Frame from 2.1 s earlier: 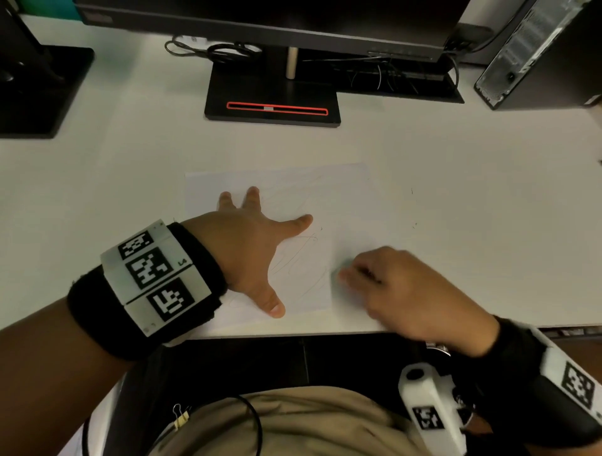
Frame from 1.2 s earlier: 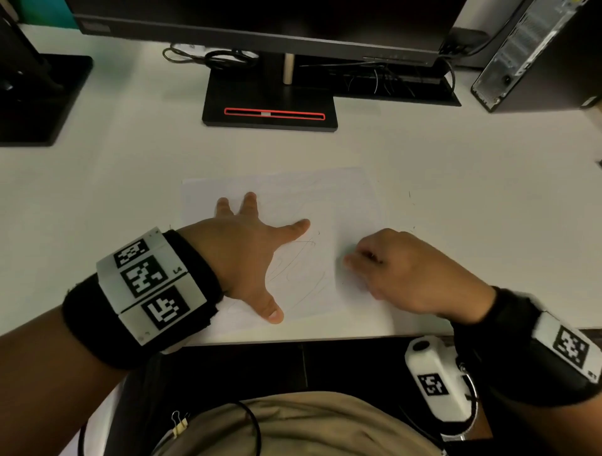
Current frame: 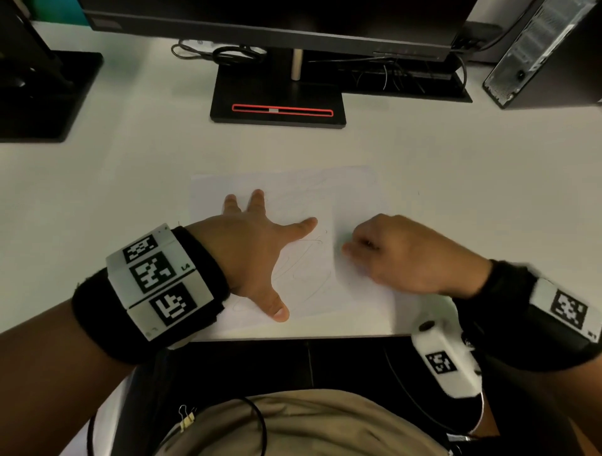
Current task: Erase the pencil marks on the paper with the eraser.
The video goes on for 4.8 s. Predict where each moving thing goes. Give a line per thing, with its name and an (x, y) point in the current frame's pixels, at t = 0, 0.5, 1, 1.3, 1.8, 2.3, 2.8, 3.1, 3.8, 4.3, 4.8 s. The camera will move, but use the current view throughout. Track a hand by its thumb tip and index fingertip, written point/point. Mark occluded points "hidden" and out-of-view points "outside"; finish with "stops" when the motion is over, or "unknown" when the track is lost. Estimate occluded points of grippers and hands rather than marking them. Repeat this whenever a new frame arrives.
small white eraser: (346, 240) (338, 245) (330, 250) (325, 253) hidden hidden hidden hidden hidden hidden (321, 281)
left hand: (285, 320)/(312, 215) (287, 320)/(312, 215) (285, 320)/(312, 215) (286, 320)/(311, 215) (286, 319)/(311, 214) (286, 319)/(312, 215) (287, 318)/(310, 214) (286, 318)/(311, 215) (287, 318)/(311, 214) (284, 319)/(303, 208) (286, 318)/(296, 205)
right hand: (343, 243)/(368, 268) (348, 225)/(372, 251) (333, 245)/(359, 266) (327, 242)/(357, 261) (335, 239)/(366, 255) (347, 236)/(378, 254) (331, 224)/(361, 241) (324, 218)/(354, 236) (311, 237)/(341, 251) (336, 214)/(364, 234) (316, 275)/(312, 298)

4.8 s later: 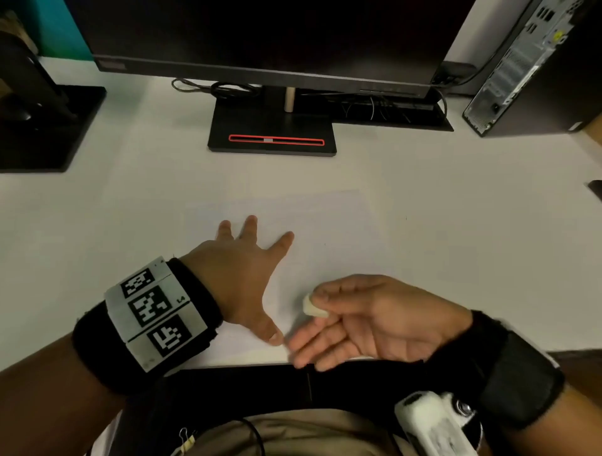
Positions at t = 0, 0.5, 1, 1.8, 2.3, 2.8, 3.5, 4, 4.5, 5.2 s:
small white eraser: (314, 307) (319, 259) (310, 251) (350, 289) (349, 297) (324, 307) (318, 311) (319, 275) (309, 306) (304, 294)
left hand: (281, 343)/(290, 231) (278, 345)/(287, 225) (279, 346)/(279, 221) (292, 334)/(304, 234) (292, 335)/(308, 235) (295, 331)/(306, 231) (291, 332)/(306, 234) (294, 330)/(305, 233) (292, 332)/(305, 236) (287, 339)/(297, 229)
right hand: (309, 301)/(305, 323) (319, 253)/(312, 277) (308, 246)/(298, 270) (349, 297)/(347, 296) (346, 307)/(348, 307) (325, 317)/(327, 318) (320, 322)/(317, 318) (317, 284)/(314, 282) (311, 308)/(315, 312) (305, 298)/(311, 296)

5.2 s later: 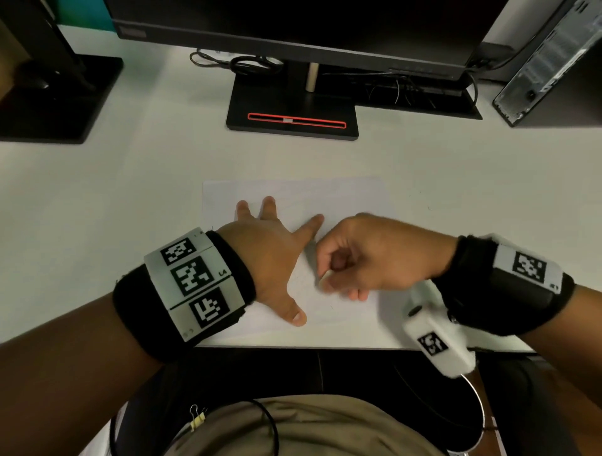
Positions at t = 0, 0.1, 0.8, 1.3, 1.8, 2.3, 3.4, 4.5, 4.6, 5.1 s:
small white eraser: (323, 280) (336, 244) (339, 232) (342, 239) (325, 245) (319, 254) (331, 249) (334, 213) (326, 224) (350, 200)
left hand: (302, 323)/(316, 214) (302, 323)/(311, 208) (303, 321)/(295, 207) (299, 284)/(291, 230) (299, 282)/(289, 225) (297, 288)/(290, 220) (299, 286)/(289, 217) stops
right hand: (323, 284)/(330, 282) (335, 247)/(342, 248) (337, 236)/(346, 240) (343, 248)/(344, 227) (328, 239)/(327, 242) (323, 249)/(322, 252) (331, 243)/(334, 251) (334, 212)/(334, 216) (330, 224)/(329, 228) (352, 198)/(352, 204)

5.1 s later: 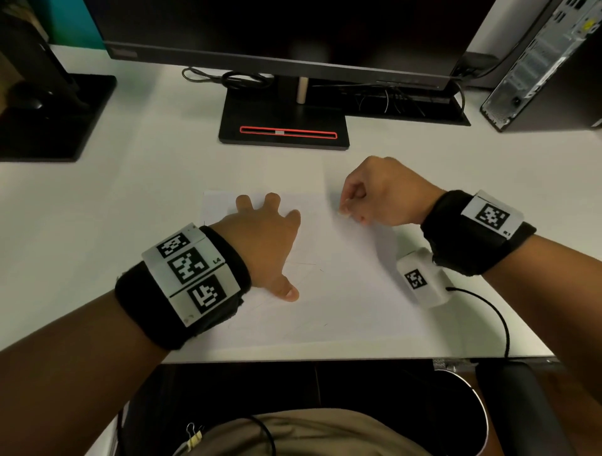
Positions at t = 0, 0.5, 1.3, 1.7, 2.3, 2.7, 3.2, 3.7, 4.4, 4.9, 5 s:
small white eraser: (342, 210) (346, 212) (350, 213) (346, 204) (330, 223) (330, 223) (328, 225) (343, 215) (325, 221) (332, 212) (339, 201)
left hand: (293, 299)/(286, 225) (290, 309)/(288, 231) (287, 314)/(293, 227) stops
right hand: (344, 207)/(345, 213) (346, 207)/(348, 212) (347, 207)/(353, 212) (345, 199)/(353, 204) (329, 221)/(336, 225) (329, 220)/(338, 222) (326, 222)/(332, 223) (341, 212)/(347, 212) (323, 219)/(328, 220) (328, 209)/(334, 210) (334, 198)/(341, 199)

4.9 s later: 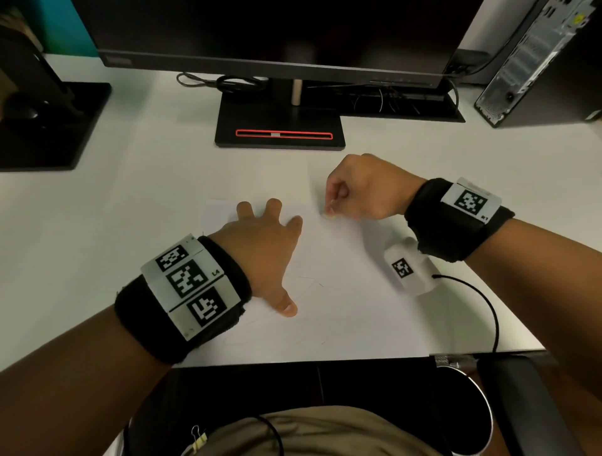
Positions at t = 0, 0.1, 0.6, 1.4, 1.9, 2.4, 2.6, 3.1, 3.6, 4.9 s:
small white eraser: (329, 212) (336, 201) (320, 208) (335, 191) (401, 168) (391, 177) (319, 280) (331, 250) (355, 236) (319, 192)
white paper sheet with pencil marks: (297, 273) (297, 273) (297, 273) (297, 273) (300, 277) (292, 261) (293, 253) (294, 253) (293, 253) (312, 263)
left hand: (290, 314)/(291, 226) (289, 316)/(291, 226) (290, 315)/(285, 228) (292, 314)/(279, 230) (295, 311)/(262, 254) (295, 288)/(266, 213) (270, 297)/(263, 217) (268, 296)/(262, 219) (256, 309)/(268, 211) (276, 322)/(275, 194)
right hand: (325, 209)/(332, 210) (331, 199)/(338, 199) (318, 205)/(327, 206) (333, 187)/(340, 194) (403, 166)/(394, 168) (390, 186)/(386, 181) (320, 272)/(323, 273) (331, 249)/(333, 250) (355, 229)/(348, 234) (320, 190)/(312, 193)

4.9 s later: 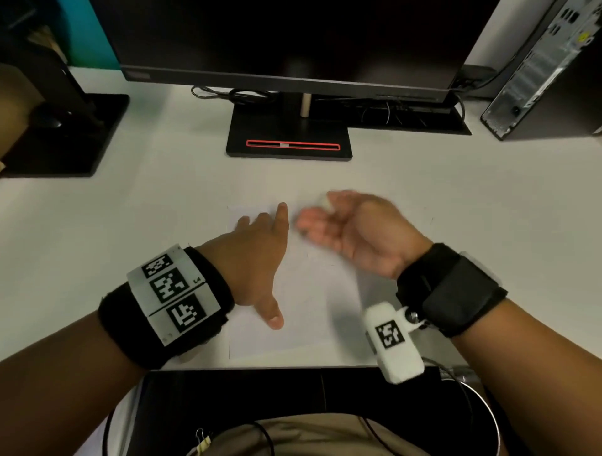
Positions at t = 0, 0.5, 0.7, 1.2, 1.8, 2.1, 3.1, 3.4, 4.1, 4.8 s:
small white eraser: (326, 202) (352, 234) (353, 272) (344, 318) (339, 322) (334, 322) (352, 309) (352, 312) (356, 275) (340, 285)
left hand: (282, 328)/(283, 203) (309, 324)/(316, 228) (312, 330)/(315, 228) (317, 340)/(327, 230) (322, 337)/(327, 227) (323, 336)/(327, 227) (327, 336)/(324, 226) (329, 334)/(324, 225) (329, 334)/(324, 225) (324, 337)/(324, 227)
right hand: (327, 200)/(319, 203) (352, 227)/(357, 232) (351, 273)/(362, 279) (340, 318)/(362, 322) (333, 322)/(356, 331) (324, 326)/(348, 336) (346, 308)/(368, 323) (345, 308)/(369, 327) (351, 272)/(383, 292) (337, 284)/(363, 301)

